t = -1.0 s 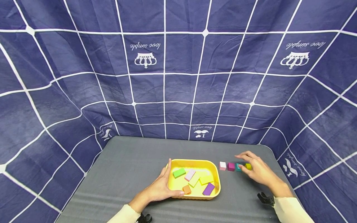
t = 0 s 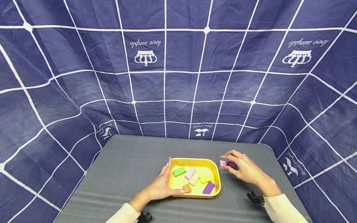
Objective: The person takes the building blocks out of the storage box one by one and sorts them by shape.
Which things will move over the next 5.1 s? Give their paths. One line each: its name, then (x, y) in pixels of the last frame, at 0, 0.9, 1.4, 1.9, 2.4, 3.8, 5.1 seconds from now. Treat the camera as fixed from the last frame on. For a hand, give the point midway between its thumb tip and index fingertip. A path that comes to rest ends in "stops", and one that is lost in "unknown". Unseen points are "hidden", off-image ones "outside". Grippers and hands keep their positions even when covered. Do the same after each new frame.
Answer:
orange cube block: (187, 188) (187, 188) (187, 188) (187, 188) (187, 188) (187, 188) (192, 179)
right hand: (222, 165) (206, 170) (199, 175) (192, 180) (188, 188) (185, 193) (189, 182)

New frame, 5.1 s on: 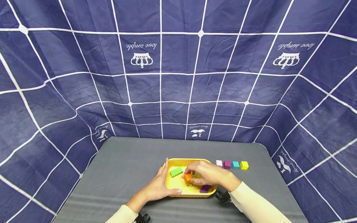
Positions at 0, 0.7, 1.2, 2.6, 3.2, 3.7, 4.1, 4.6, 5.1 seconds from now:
orange cube block: (189, 178) (199, 169) (211, 163) (242, 156) (251, 159) (252, 164) stops
right hand: (186, 181) (197, 172) (210, 165) (244, 159) (254, 162) (254, 166) (255, 168) (254, 168) (250, 162)

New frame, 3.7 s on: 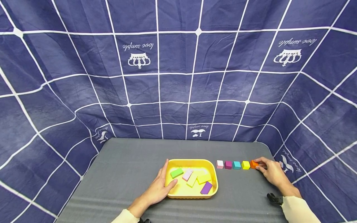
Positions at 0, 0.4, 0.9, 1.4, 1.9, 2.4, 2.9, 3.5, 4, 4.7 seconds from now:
right hand: (255, 166) (256, 168) (256, 168) (251, 163) (234, 163) (215, 164) (197, 165) (183, 171) (175, 176) (172, 179)

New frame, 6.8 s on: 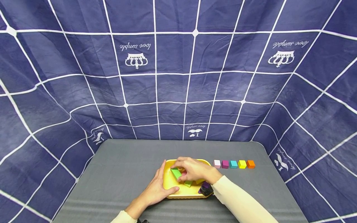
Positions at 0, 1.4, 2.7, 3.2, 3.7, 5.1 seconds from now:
green rectangular block: (177, 174) (192, 171) (213, 169) (220, 172) (221, 177) (220, 179)
right hand: (172, 178) (187, 174) (208, 171) (217, 175) (217, 180) (216, 175)

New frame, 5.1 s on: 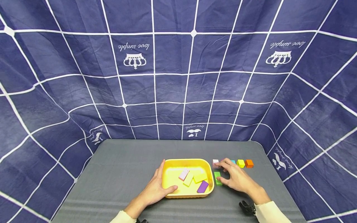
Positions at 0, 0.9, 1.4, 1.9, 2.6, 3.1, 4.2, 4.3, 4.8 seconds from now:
pink rectangular block: (184, 175) (184, 175) (184, 175) (182, 177) (181, 178) (181, 177) (185, 171) (186, 171) (190, 169)
right hand: (215, 174) (192, 173) (182, 180) (179, 186) (178, 185) (177, 181) (181, 175) (182, 175) (187, 172)

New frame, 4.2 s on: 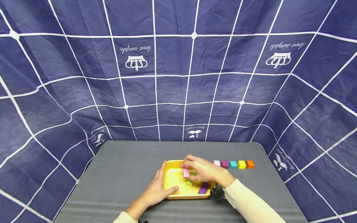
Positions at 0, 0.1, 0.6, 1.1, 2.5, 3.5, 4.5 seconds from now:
pink rectangular block: (186, 172) (187, 172) (191, 170) (198, 170) (218, 170) (227, 176) (228, 179)
right hand: (182, 176) (183, 175) (188, 173) (194, 172) (216, 173) (225, 179) (226, 183)

